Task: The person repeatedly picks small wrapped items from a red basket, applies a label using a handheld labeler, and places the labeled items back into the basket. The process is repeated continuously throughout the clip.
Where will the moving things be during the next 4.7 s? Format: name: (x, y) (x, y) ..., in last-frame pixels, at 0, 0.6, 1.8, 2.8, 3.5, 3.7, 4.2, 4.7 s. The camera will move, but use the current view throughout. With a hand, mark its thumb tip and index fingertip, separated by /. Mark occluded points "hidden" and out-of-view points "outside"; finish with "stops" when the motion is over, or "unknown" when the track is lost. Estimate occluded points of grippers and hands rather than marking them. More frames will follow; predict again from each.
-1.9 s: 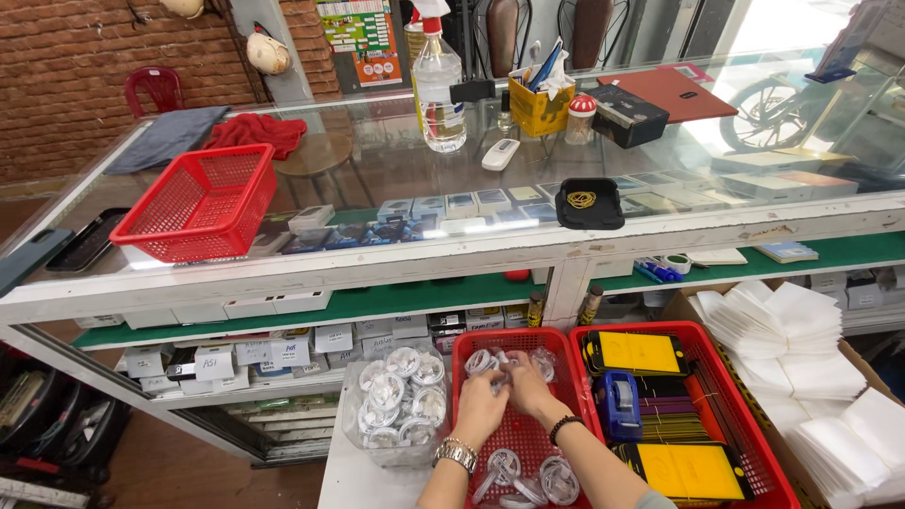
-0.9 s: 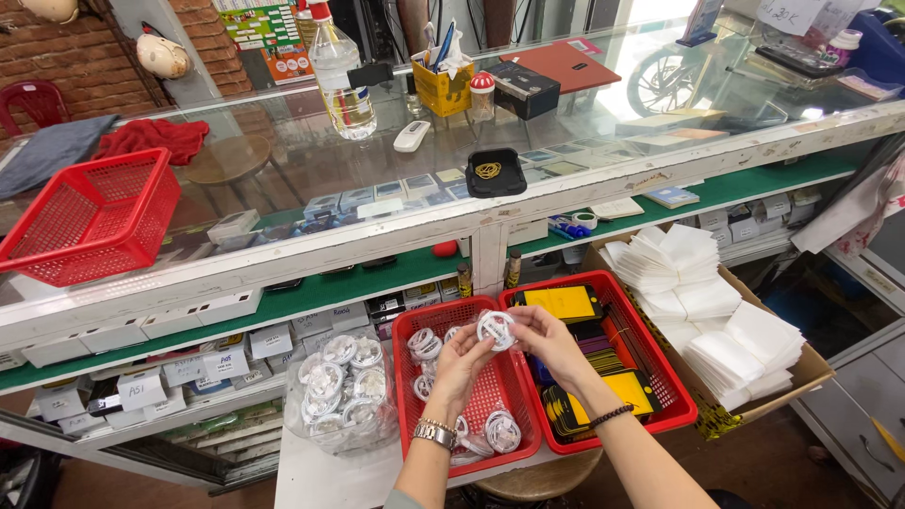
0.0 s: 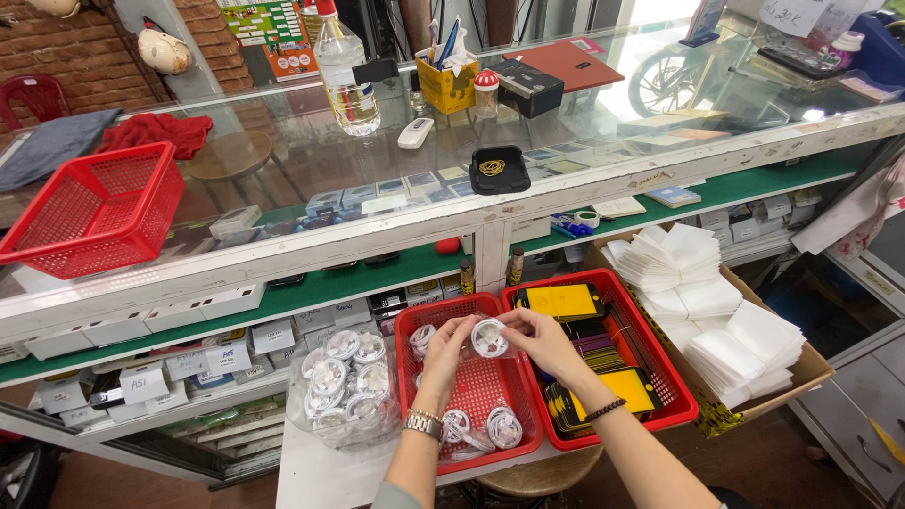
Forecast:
coiled white cable in clear wrap: (489, 338) (488, 332) (482, 336) (487, 326) (543, 340) (538, 338) (529, 329) (528, 333)
left hand: (474, 316)/(484, 312) (479, 313)/(487, 319) (481, 323)/(486, 323) (488, 309)/(489, 308) (547, 325)/(548, 327) (542, 321)/(545, 327) (531, 315)/(540, 323) (530, 316)/(539, 324)
right hand: (502, 332)/(497, 323) (487, 337)/(488, 318) (490, 328)/(483, 318) (502, 346)/(492, 336) (550, 334)/(558, 344) (548, 334)/(552, 351) (549, 365)/(557, 375) (545, 360)/(551, 365)

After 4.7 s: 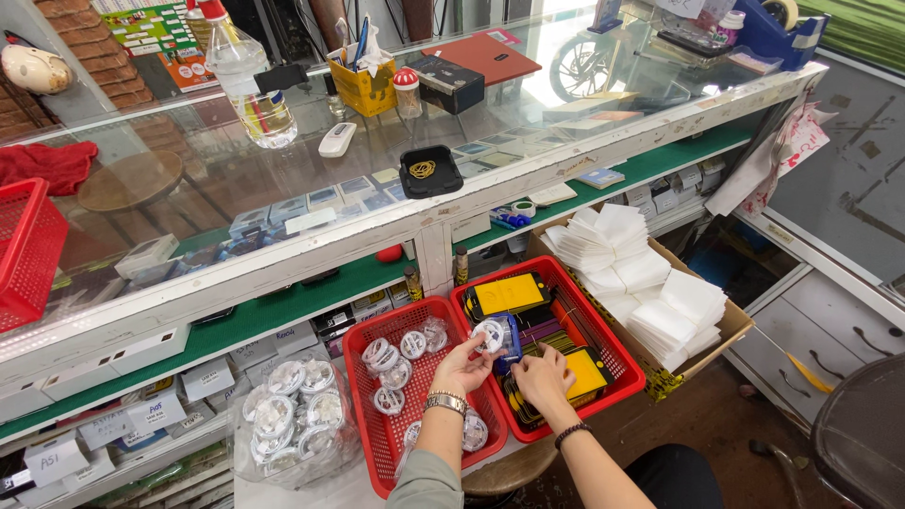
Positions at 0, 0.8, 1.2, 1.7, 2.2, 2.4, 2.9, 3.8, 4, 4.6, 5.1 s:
coiled white cable in clear wrap: (488, 336) (480, 341) (478, 349) (472, 351) (466, 358) (463, 359) (448, 348) (417, 343) (339, 365) hidden hidden
left hand: (488, 319)/(498, 325) (483, 332)/(484, 324) (482, 347)/(481, 335) (478, 351)/(476, 338) (460, 344)/(462, 337) (454, 342)/(457, 335) (436, 332)/(439, 325) (401, 332)/(403, 327) (318, 347)/(319, 340) (287, 376)/(267, 358) (327, 351)/(326, 341)
right hand: (509, 360)/(515, 363) (492, 342)/(496, 346) (485, 349)/(492, 351) (475, 350)/(489, 349) (465, 349)/(482, 348) (462, 352)/(479, 348) (452, 353)/(459, 326) (430, 327)/(424, 315) (410, 329)/(393, 329) (389, 365)/(388, 352) (371, 364)/(348, 342)

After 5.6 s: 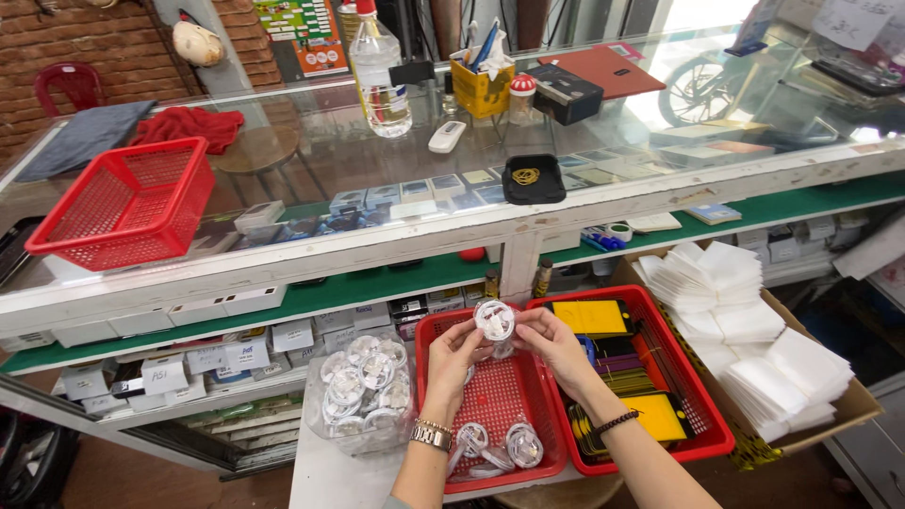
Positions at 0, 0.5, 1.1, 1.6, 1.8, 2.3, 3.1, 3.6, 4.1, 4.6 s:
coiled white cable in clear wrap: (493, 320) (524, 368) (529, 374) (520, 360) (527, 359) (520, 356) (532, 379) (516, 368) (528, 361) (546, 351)
left hand: (482, 327)/(485, 316) (522, 350)/(534, 348) (539, 382)/(539, 360) (525, 349)/(527, 338) (525, 343)/(528, 335) (515, 327)/(524, 325) (539, 360)/(548, 360) (516, 350)/(522, 351) (536, 350)/(526, 335) (557, 342)/(556, 344)
right hand: (521, 325)/(514, 318) (537, 367)/(533, 348) (548, 341)/(546, 340) (541, 359)/(536, 344) (546, 352)/(540, 340) (541, 364)/(531, 347) (545, 355)/(538, 346) (534, 384)/(524, 369) (549, 349)/(541, 342) (568, 327)/(554, 333)

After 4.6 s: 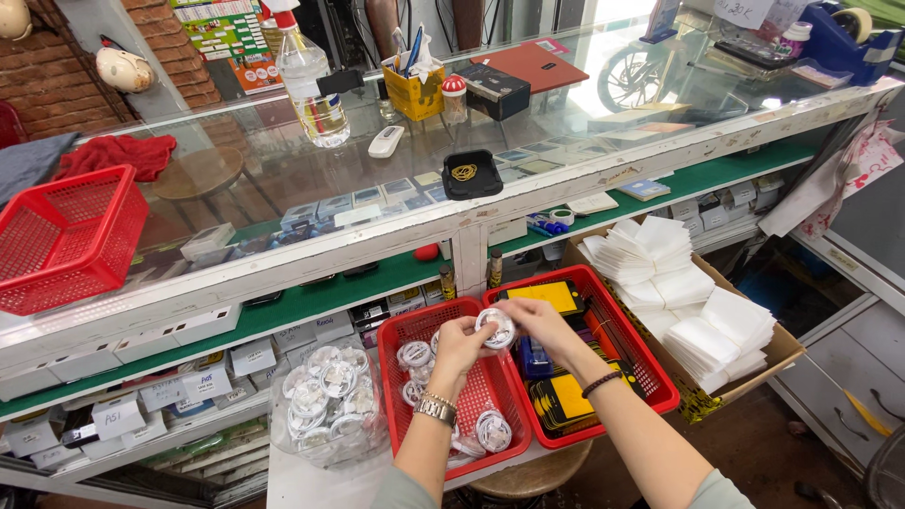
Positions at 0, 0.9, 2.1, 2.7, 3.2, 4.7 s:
coiled white cable in clear wrap: (495, 329) (516, 328) (516, 344) (514, 347) (514, 352) (500, 342)
left hand: (496, 317)/(498, 319) (525, 308)/(530, 321) (524, 323)/(527, 331) (520, 337)/(521, 337) (518, 352)/(518, 343) (495, 324)/(504, 331)
right hand: (505, 302)/(495, 309) (529, 338)/(529, 353) (533, 380)/(547, 374) (525, 348)/(532, 361) (521, 350)/(528, 357) (511, 344)/(524, 334)

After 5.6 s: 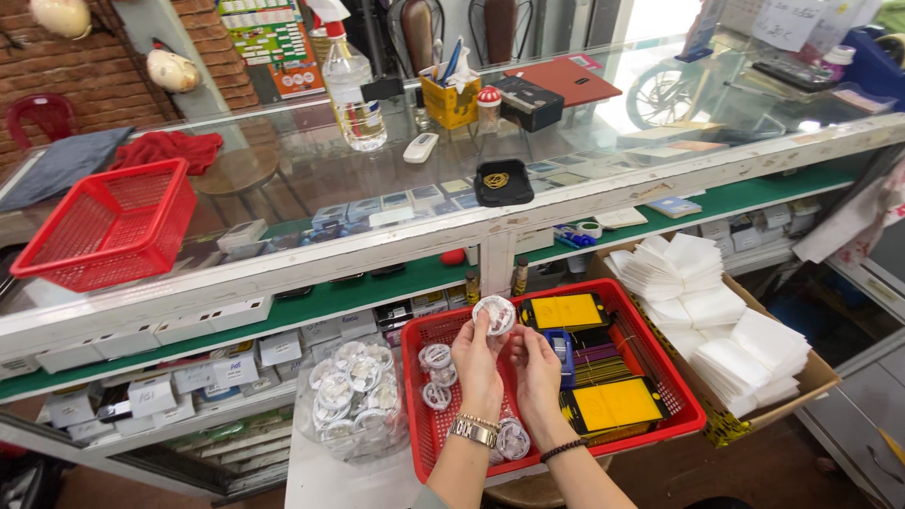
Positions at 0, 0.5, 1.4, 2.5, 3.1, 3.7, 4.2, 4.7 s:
coiled white cable in clear wrap: (493, 315) (462, 328) hidden hidden hidden hidden hidden hidden
coiled white cable in clear wrap: hidden hidden (456, 335) (487, 326) (494, 345) (478, 346) (486, 350) (489, 350)
left hand: (481, 310)/(489, 312) (449, 323)/(457, 323) (397, 334)/(389, 332) (482, 317)/(485, 312) (491, 329)/(497, 322) (467, 312)/(482, 311) (488, 341)/(475, 307) (489, 335)/(491, 335)
right hand: (531, 322)/(516, 319) (481, 307)/(465, 309) (454, 364)/(444, 360) (498, 328)/(501, 319) (505, 332)/(502, 328) (498, 358)/(482, 334) (507, 346)/(492, 332) (491, 329)/(491, 325)

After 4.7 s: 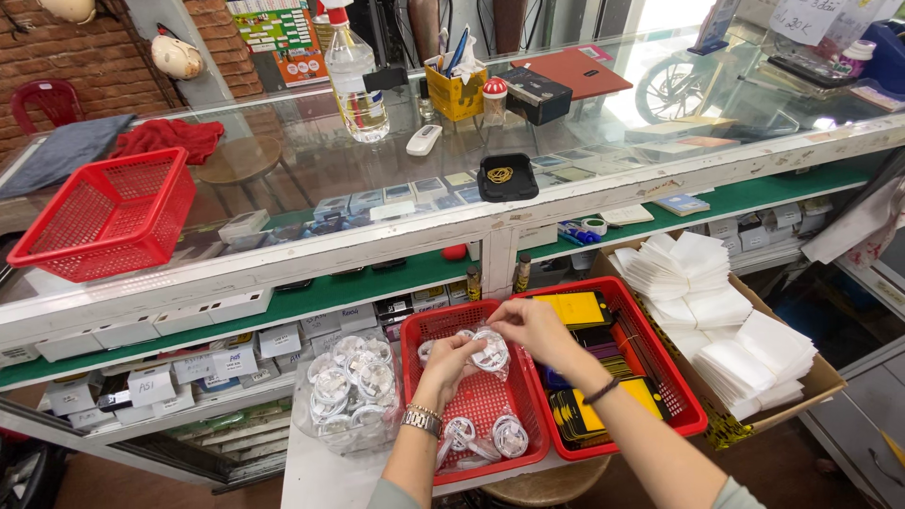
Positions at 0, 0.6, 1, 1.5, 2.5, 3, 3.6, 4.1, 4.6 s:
coiled white cable in clear wrap: (489, 349) (482, 335) (517, 342) (551, 341) (546, 334) (544, 337) (539, 345) (536, 347) (530, 351)
left hand: (490, 334)/(492, 334) (486, 323)/(487, 317) (524, 325)/(527, 322) (564, 322)/(568, 323) (556, 315)/(563, 321) (553, 317)/(557, 320) (547, 344)/(545, 333) (540, 348)/(539, 333) (538, 350)/(530, 343)
right hand: (492, 328)/(492, 325) (482, 366)/(484, 336) (566, 339)/(576, 349) (555, 341)/(568, 356) (560, 371)/(566, 381) (563, 377)/(573, 383) (552, 354)/(556, 361) (545, 349)/(553, 356) (535, 353)/(549, 355)

